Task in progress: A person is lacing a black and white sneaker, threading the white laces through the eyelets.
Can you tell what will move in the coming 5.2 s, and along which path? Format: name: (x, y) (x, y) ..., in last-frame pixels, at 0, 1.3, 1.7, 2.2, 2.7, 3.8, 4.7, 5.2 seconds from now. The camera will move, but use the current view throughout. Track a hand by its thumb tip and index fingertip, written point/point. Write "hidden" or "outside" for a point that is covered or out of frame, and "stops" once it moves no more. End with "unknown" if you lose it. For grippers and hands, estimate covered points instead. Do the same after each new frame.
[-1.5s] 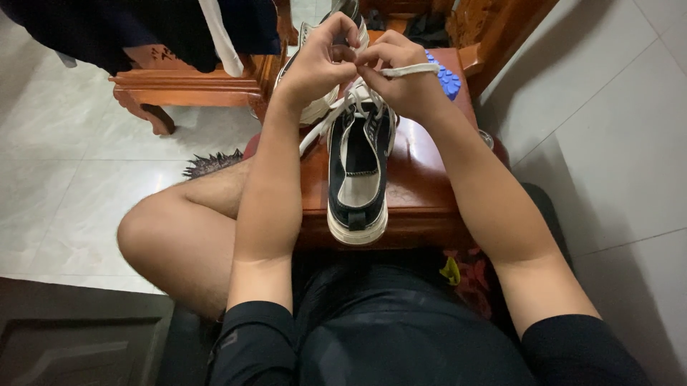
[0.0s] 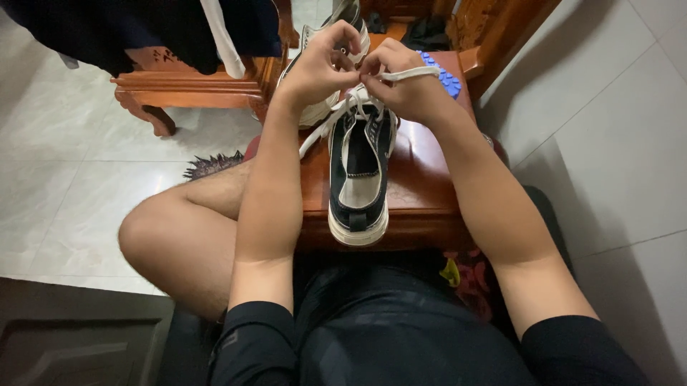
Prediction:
left hand: (366, 75)/(357, 54) (369, 79)/(368, 58) (363, 74)/(362, 56) (368, 65)/(365, 54) (366, 66)/(367, 53) (364, 73)/(374, 50) stops
right hand: (366, 78)/(365, 78) (369, 85)/(369, 82) (362, 83)/(358, 80) (365, 84)/(366, 76) (362, 84)/(367, 79) (370, 74)/(367, 67) (370, 73)/(367, 66) (372, 74)/(363, 61)

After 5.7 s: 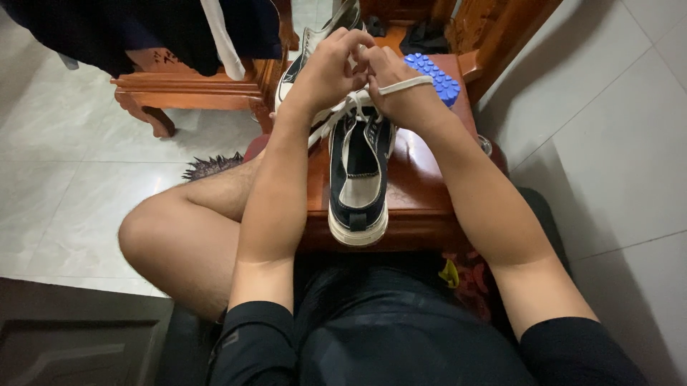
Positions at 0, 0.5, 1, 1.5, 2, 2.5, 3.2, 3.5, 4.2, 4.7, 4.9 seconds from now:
left hand: (364, 79)/(372, 50) (365, 79)/(375, 51) (365, 79)/(374, 52) (362, 78)/(375, 50) (365, 77)/(372, 51) (368, 75)/(370, 54) (372, 71)/(369, 55) (373, 69)/(369, 56) (368, 68)/(371, 52) stops
right hand: (372, 79)/(365, 67) (372, 79)/(367, 67) (371, 80)/(368, 68) (371, 82)/(367, 62) (372, 82)/(365, 66) (372, 81)/(367, 67) (369, 79)/(370, 75) (368, 77)/(372, 75) (372, 81)/(374, 78) (372, 73)/(378, 71) (373, 71)/(380, 71)

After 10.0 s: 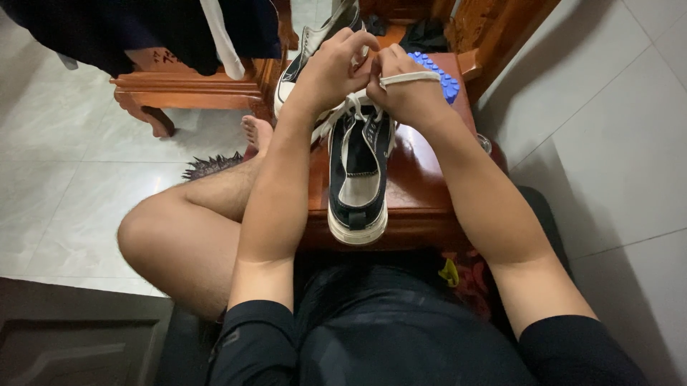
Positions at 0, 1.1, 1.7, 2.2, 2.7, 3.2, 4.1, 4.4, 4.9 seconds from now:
left hand: (370, 64)/(375, 52) (372, 64)/(375, 55) (365, 77)/(376, 54) (367, 79)/(378, 53) (373, 69)/(377, 56) (376, 67)/(375, 59) (373, 72)/(374, 59) (369, 68)/(373, 57) (369, 66)/(375, 56)

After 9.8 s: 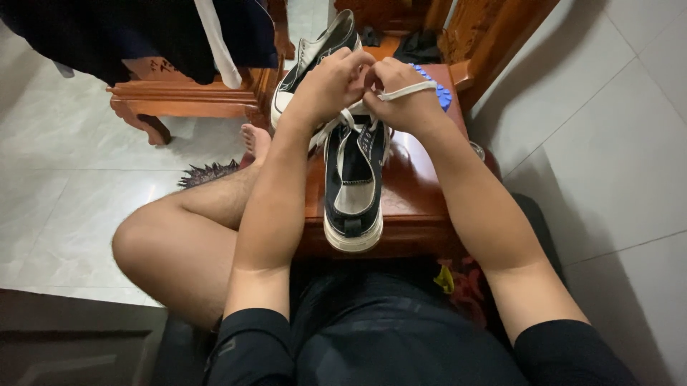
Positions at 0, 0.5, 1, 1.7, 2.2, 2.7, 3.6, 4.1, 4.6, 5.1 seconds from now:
right hand: (371, 91)/(379, 89) (366, 92)/(367, 88) (365, 90)/(366, 86) (366, 89)/(368, 89) (369, 91)/(361, 81) (369, 89)/(362, 79) stops

